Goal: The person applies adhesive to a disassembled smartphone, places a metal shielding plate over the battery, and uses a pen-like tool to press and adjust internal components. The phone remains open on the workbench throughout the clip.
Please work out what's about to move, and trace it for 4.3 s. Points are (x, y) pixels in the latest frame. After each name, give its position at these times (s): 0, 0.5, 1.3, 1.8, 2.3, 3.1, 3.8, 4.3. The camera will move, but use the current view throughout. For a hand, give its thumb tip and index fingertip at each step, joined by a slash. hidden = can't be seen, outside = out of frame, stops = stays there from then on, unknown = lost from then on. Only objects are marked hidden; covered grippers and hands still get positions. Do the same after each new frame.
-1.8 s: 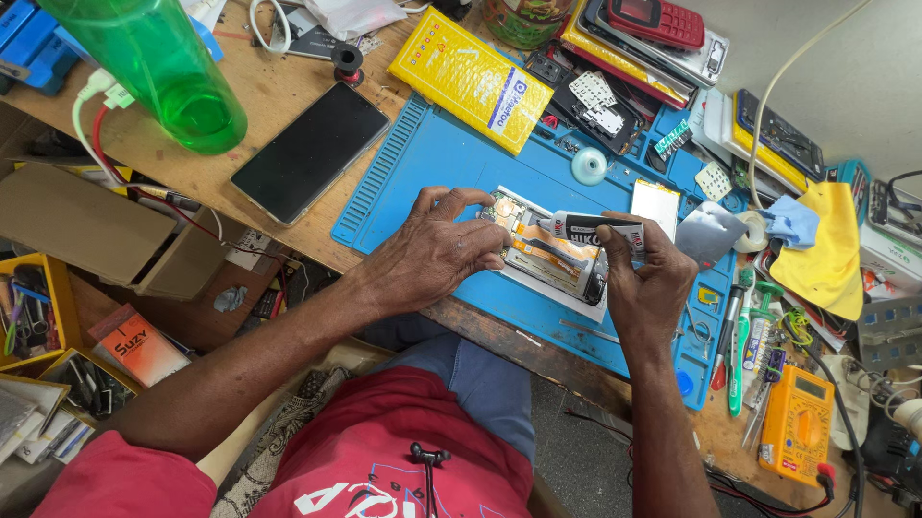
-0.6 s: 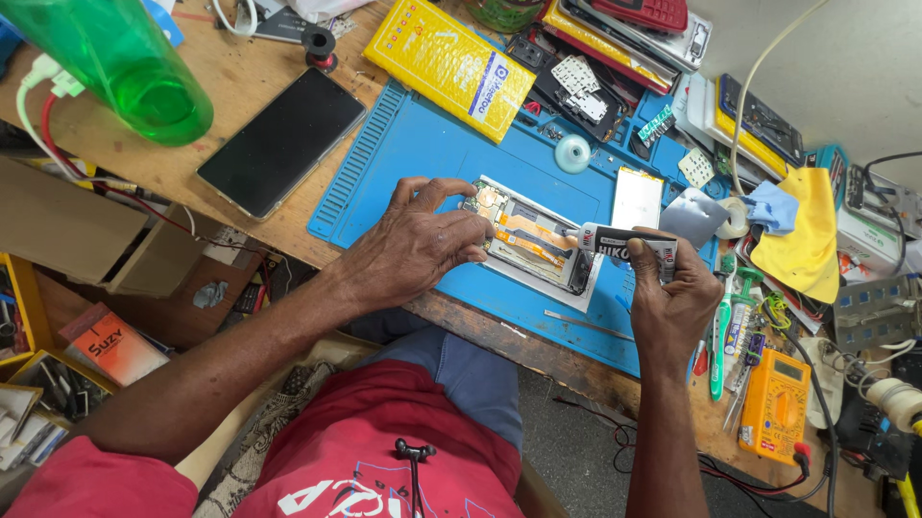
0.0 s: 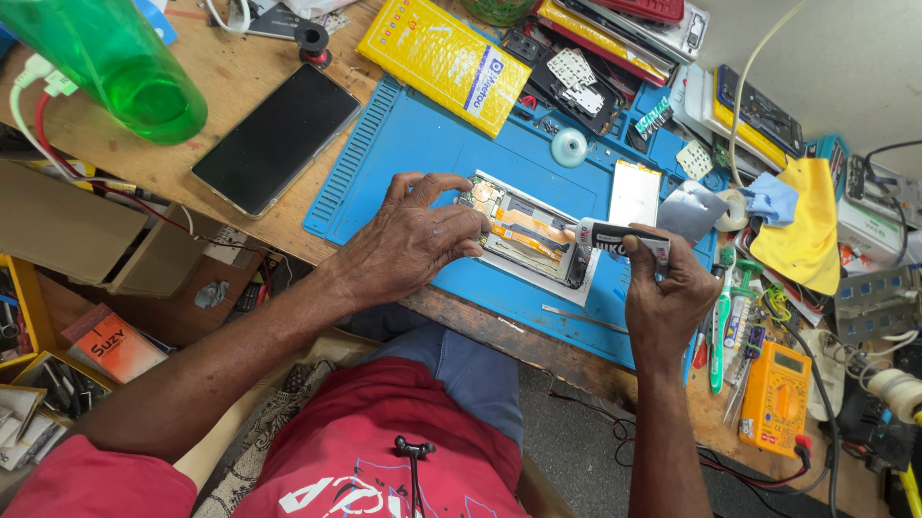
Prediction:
black and white adhesive tube: (622, 242) (722, 278) (736, 348) (736, 352) (732, 351) (741, 354) (733, 351) (758, 360)
left hand: (479, 260)/(483, 231) (478, 229)/(470, 214) (621, 270)/(620, 263) (615, 271)/(613, 266) (612, 272)/(611, 268) (608, 269)/(607, 264) (603, 270)/(603, 266) (594, 276)/(589, 279)
right hand: (626, 234)/(636, 231) (738, 290)/(727, 272) (681, 339)/(684, 317) (674, 343)/(684, 326) (671, 343)/(683, 326) (677, 346)/(690, 330) (671, 346)/(687, 328) (684, 346)/(709, 339)

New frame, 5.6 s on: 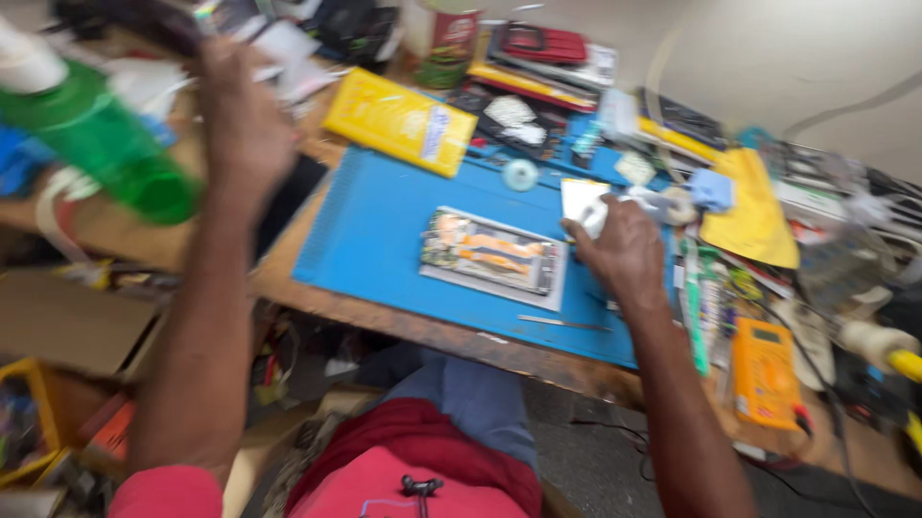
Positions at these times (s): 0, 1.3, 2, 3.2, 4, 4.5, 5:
silver phone battery with yellow edges: (583, 204) (493, 256) (481, 253) (492, 267) stops
left hand: (264, 99)/(263, 64) (432, 280)/(433, 222) (433, 274)/(435, 227) (490, 347)/(480, 268) (479, 341)/(472, 278) (476, 341)/(470, 279) (454, 289)/(453, 242)
right hand: (568, 228)/(603, 204) (494, 290)/(497, 243) (493, 303)/(487, 252) (485, 243)/(473, 227) (479, 241)/(465, 232) (491, 250)/(463, 238) (521, 252)/(490, 229)

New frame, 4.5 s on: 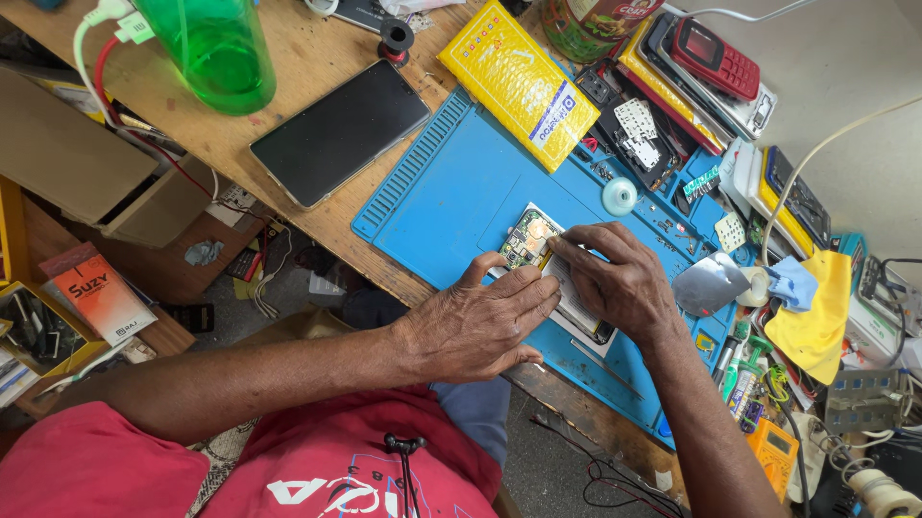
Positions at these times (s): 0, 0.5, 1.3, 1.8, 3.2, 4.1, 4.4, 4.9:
silver phone battery with yellow edges: (573, 288) (571, 284) (573, 269) (575, 294) (569, 286) (569, 286) (576, 292) (590, 302)
left hand: (531, 360)/(551, 294) (529, 297)/(546, 245) (531, 310)/(563, 250) (543, 313)/(576, 262) (530, 310)/(575, 247) (504, 298)/(542, 229) (503, 312)/(531, 249) (502, 292)/(536, 225)
right hand: (574, 265)/(552, 242) (609, 281)/(590, 245) (557, 344)/(592, 274) (643, 391)/(680, 350) (839, 278)/(870, 255) (561, 343)/(602, 277) (538, 351)/(579, 286) (636, 353)/(671, 307)

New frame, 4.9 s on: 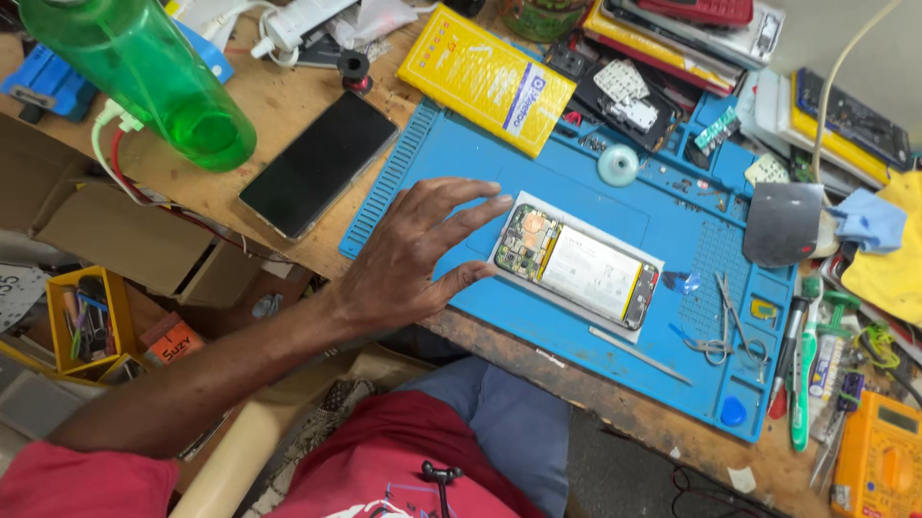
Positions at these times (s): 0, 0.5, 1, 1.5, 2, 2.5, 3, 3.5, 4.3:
left hand: (491, 275)/(506, 200) (487, 276)/(497, 198) (495, 272)/(505, 193) (548, 350)/(590, 268) (566, 316)/(604, 268) (606, 139)/(627, 141) (608, 97)/(609, 105) (618, 99)/(627, 101) outside
right hand: (659, 321)/(697, 265) (693, 321)/(737, 267) (720, 339)/(768, 285) (587, 364)/(617, 287) (655, 383)/(651, 367) (712, 253)/(712, 240) (725, 177)/(731, 162) (707, 169)/(722, 148) (702, 146)/(747, 106)

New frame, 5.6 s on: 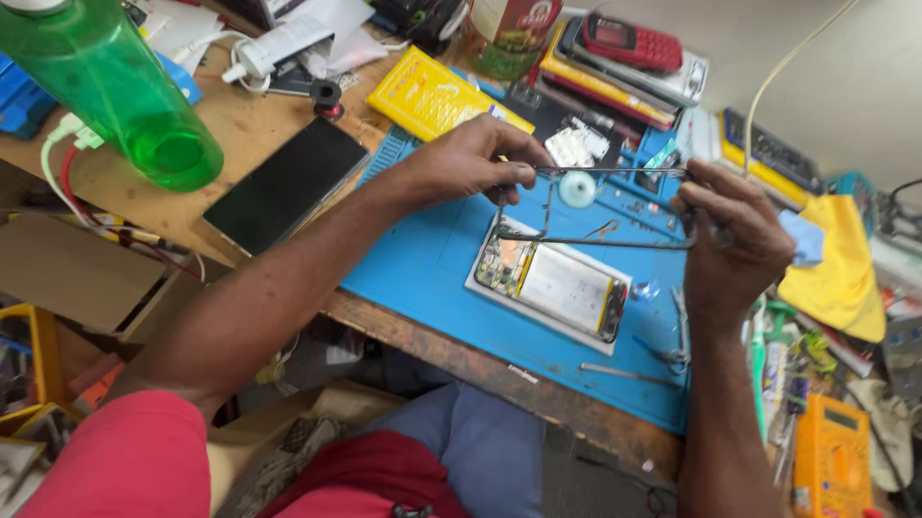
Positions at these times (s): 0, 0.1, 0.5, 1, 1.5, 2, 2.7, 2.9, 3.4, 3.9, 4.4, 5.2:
black plastic phone frame: (594, 207) (584, 184) (538, 4) (535, 7) (546, 16) (543, 24) (563, 44) (582, 117) (558, 268) (552, 286) (552, 290) (562, 288)
small motherboard shield cover with black flap: (588, 144) (588, 144) (588, 144) (559, 153) (547, 156) (551, 156) (460, 236) (454, 240) (454, 240) (454, 240) (466, 241) (458, 259)
left hand: (533, 185)/(550, 176) (518, 148)/(534, 138) (459, 57)/(470, 40) (452, 56)/(463, 37) (463, 62)/(474, 46) (465, 66)/(475, 45) (471, 63)/(483, 41) (502, 109)/(517, 95) (535, 208)/(553, 205) (531, 221)/(548, 216) (483, 225)/(531, 208) (485, 242)/(507, 226)
right hand: (685, 202)/(685, 184) (693, 207)/(737, 166) (610, 188)/(611, 171) (555, 176)/(577, 153) (576, 174)/(584, 145) (592, 169)/(584, 150) (529, 218)/(521, 209) (605, 191)/(600, 176) (593, 289)/(588, 272) (559, 286)/(553, 264) (559, 299)/(547, 279) (563, 296)/(551, 277)

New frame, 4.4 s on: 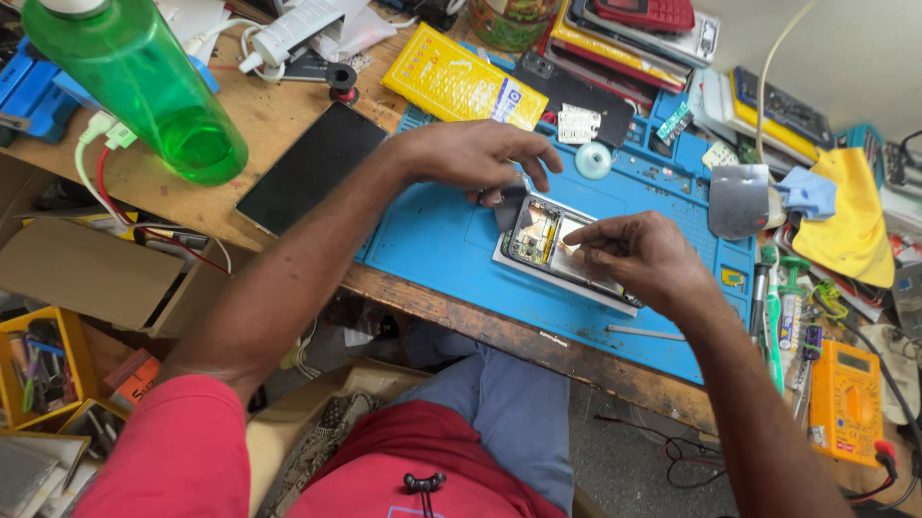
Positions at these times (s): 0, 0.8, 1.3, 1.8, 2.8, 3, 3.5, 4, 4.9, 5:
black plastic phone frame: (573, 250) (583, 249) (575, 254) (566, 245) (555, 241) stops
left hand: (507, 187)/(553, 169) (510, 204)/(531, 187) (516, 264)/(565, 201) (508, 274)/(557, 205) (511, 281)/(528, 248) (510, 279)/(533, 246) (510, 281)/(527, 254) (517, 271)/(538, 234) (519, 277)/(528, 256) (520, 278)/(529, 256)
right hand: (581, 259)/(568, 240) (584, 257)/(571, 239) (593, 242)/(582, 227) (582, 265)/(574, 246) (560, 256)/(561, 238) (560, 255)/(565, 232) (561, 256)/(581, 228) (559, 255)/(578, 223) stops

